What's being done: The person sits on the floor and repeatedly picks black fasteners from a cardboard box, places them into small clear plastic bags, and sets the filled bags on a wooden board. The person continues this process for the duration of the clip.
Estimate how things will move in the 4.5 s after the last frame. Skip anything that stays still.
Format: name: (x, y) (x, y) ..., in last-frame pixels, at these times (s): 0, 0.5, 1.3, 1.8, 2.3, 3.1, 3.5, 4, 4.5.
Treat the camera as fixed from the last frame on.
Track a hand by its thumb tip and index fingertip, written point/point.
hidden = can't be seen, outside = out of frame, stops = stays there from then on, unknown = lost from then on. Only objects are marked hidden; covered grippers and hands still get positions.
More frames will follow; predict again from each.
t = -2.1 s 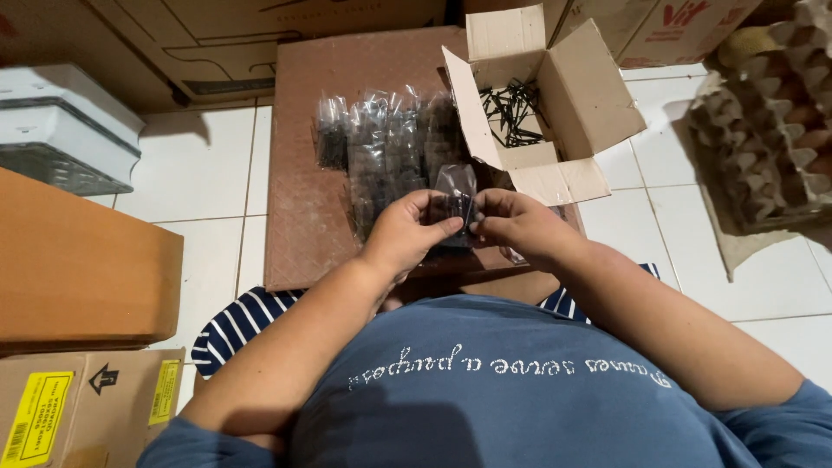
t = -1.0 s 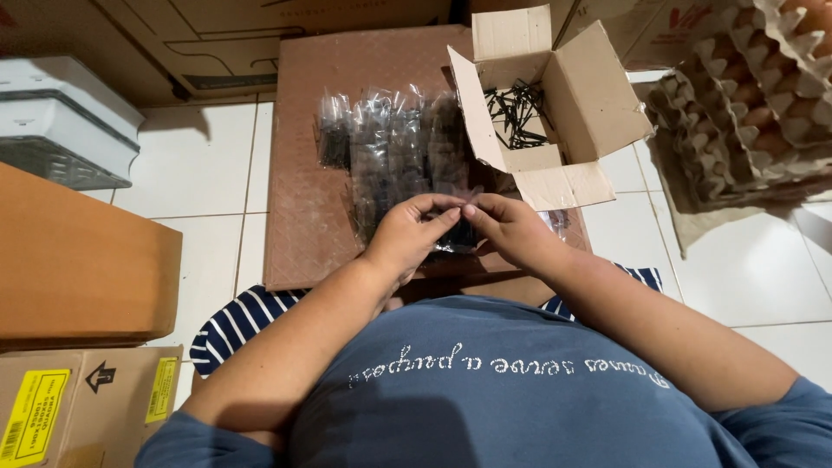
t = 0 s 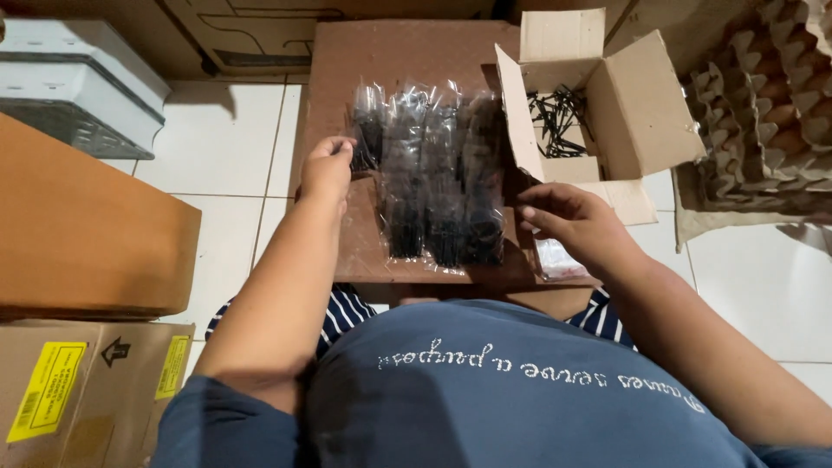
small clear plastic bag: hidden hidden hidden (545, 247) (561, 242) (506, 194) (477, 222) (480, 233) (474, 239)
left hand: (349, 147)/(357, 144) (355, 145)/(362, 140) (386, 171)/(381, 156) (421, 194)/(421, 182) (425, 191)/(425, 179) (501, 216)/(505, 191) (473, 247)/(473, 160) (476, 226)/(481, 234) (472, 228)/(476, 232)
right hand: (521, 213)/(520, 198) (560, 200)/(558, 189) (568, 250)/(569, 245) (551, 239)/(562, 237) (573, 231)/(574, 229) (523, 192)/(527, 178) (494, 209)/(488, 170) (494, 225)/(499, 221) (492, 234)/(493, 225)

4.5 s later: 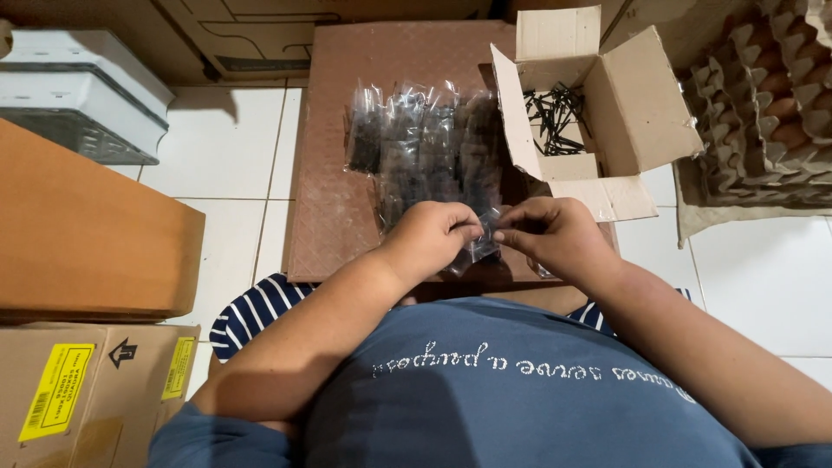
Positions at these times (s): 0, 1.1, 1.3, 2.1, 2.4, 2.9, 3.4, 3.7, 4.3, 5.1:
small clear plastic bag: (480, 239) (479, 240) (479, 242) (476, 224) (473, 219) (474, 222) (474, 222) (474, 219) (473, 213) (477, 212)
small bunch of black screws: hidden hidden hidden hidden hidden hidden hidden (555, 152) (563, 149) (496, 198)
left hand: (477, 228)/(481, 233) (483, 265)/(492, 236) (478, 259)/(485, 234) (472, 249)/(472, 235) (467, 244)/(466, 230) (468, 246)/(468, 232) (467, 245)/(466, 231) (466, 243)/(465, 229) (477, 236)/(473, 219) (488, 238)/(486, 220)
right hand: (498, 234)/(498, 225) (495, 251)/(487, 251) (488, 256)/(485, 250) (519, 196)/(516, 184) (567, 157)/(572, 138) (559, 159)/(562, 150) (562, 154)/(560, 148) (566, 155)/(562, 148) (564, 136)/(558, 123) (498, 206)/(503, 189)

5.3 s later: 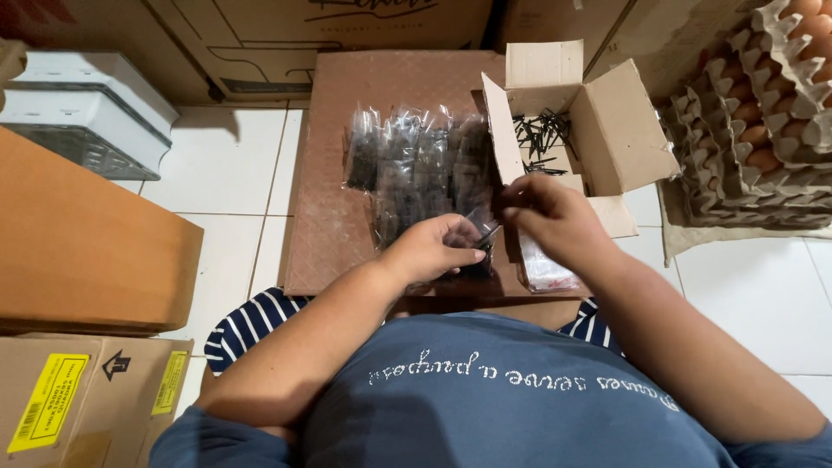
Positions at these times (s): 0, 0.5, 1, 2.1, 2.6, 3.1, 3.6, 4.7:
small clear plastic bag: (476, 227) (473, 227) (476, 234) (476, 232) (474, 210) (467, 207) stops
left hand: (482, 256)/(478, 238) (478, 254)/(475, 233) (480, 260)/(480, 238) (476, 260)/(483, 227) (459, 230)/(472, 212) (448, 221)/(459, 205) (450, 221)/(460, 205) (450, 229)/(462, 210)
right hand: (508, 217)/(504, 196) (545, 209)/(534, 195) (513, 196)/(523, 187) (507, 236)/(502, 225) (558, 161)/(557, 145) (530, 166)/(550, 140) (546, 169)/(550, 164) (557, 158)/(555, 154)

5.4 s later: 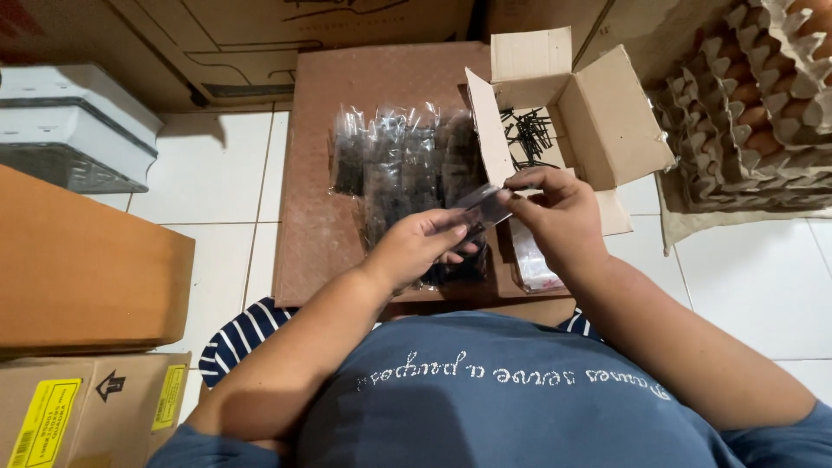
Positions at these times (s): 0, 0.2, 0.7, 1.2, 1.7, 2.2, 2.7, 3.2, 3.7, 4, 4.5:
small clear plastic bag: (477, 212) (477, 214) (482, 218) (484, 221) (479, 222) (457, 209) (450, 201) (447, 206) (456, 216) (468, 219) (470, 232)
small bunch of black screws: (510, 194) (504, 196) (546, 183) (520, 212) (488, 227) hidden hidden hidden hidden hidden hidden
small bunch of black screws: hidden hidden hidden hidden hidden hidden hidden (547, 152) (540, 175) (518, 200) (485, 235)
left hand: (465, 230)/(472, 211) (466, 227)/(472, 213) (460, 224)/(473, 212) (462, 225)/(474, 211) (471, 226)/(482, 212) (434, 207)/(441, 197) (429, 204)/(434, 195) (422, 205)/(429, 195) (434, 217)/(441, 206) (446, 227)/(454, 214) (459, 238)/(463, 223)
right hand: (497, 197)/(510, 184) (500, 208)/(500, 200) (543, 204)/(538, 192) (539, 217)/(527, 205) (497, 235)/(487, 225) (553, 149)/(543, 143) (539, 160)/(540, 152) (547, 163)/(546, 154) (551, 187)/(549, 169) (516, 211)/(521, 193) (488, 242)/(484, 230)

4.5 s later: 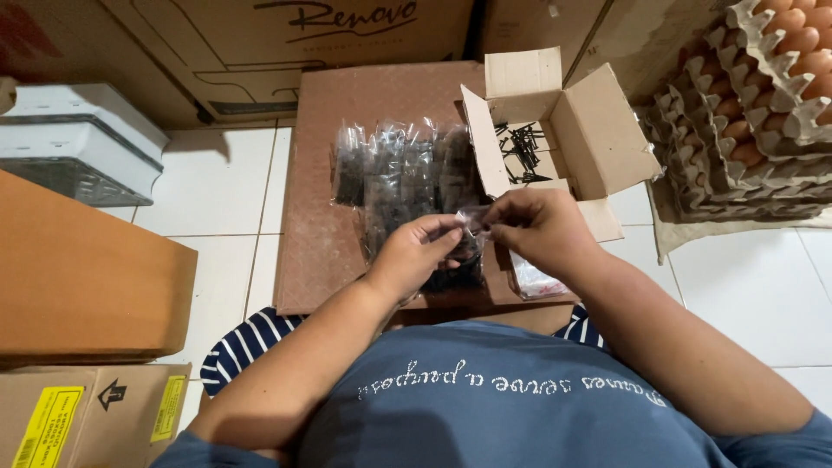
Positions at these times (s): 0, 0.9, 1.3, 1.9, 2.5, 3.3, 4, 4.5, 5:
small clear plastic bag: (469, 226) (475, 223) (475, 228) (475, 223) (478, 225) (454, 198) (446, 197) stops
left hand: (459, 231)/(463, 219) (460, 227)/(467, 217) (466, 224)/(474, 217) (457, 229)/(464, 214) (464, 237)/(471, 211) (423, 205)/(431, 195) (418, 202)/(425, 192) stops
right hand: (487, 234)/(483, 222) (502, 229)/(497, 216) (484, 241)/(480, 231) (494, 229)/(488, 210) (494, 227)/(496, 213) (539, 142)/(540, 133) (524, 177)/(534, 172) (549, 180)/(545, 180) (545, 177)/(543, 174)

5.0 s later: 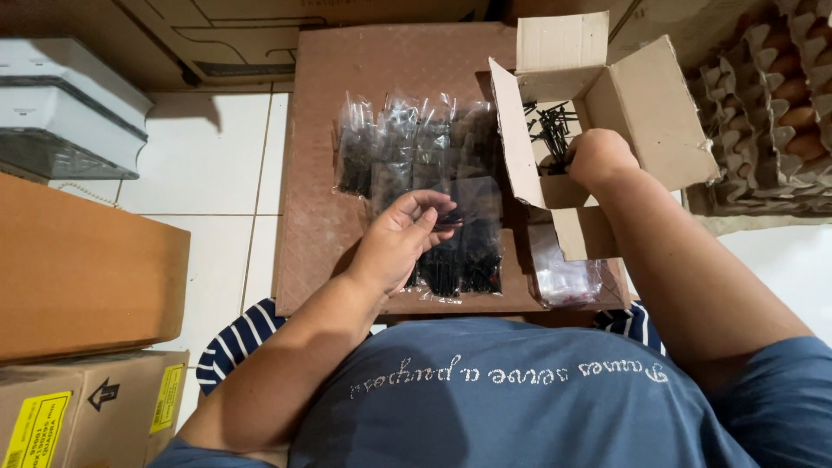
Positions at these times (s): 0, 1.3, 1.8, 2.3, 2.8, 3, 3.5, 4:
small clear plastic bag: (467, 202) (491, 224) (495, 236) (499, 232) (496, 237) (480, 220) (470, 219) (468, 220)
small bunch of black screws: (567, 159) (540, 227) (508, 244) (545, 233) (502, 248) hidden hidden hidden
left hand: (434, 207)/(442, 196) (458, 230)/(468, 216) (473, 243)/(485, 226) (475, 245)/(482, 223) (477, 246)/(487, 224) (456, 233)/(461, 211) (445, 229)/(448, 210) (443, 229)/(446, 210)
right hand: (574, 166)/(571, 161) (539, 234)/(539, 219) (524, 251)/(509, 233) (545, 237)/(544, 220) (506, 253)/(505, 237) (568, 174)/(572, 161) (558, 177)/(556, 163) (548, 167)/(556, 160)

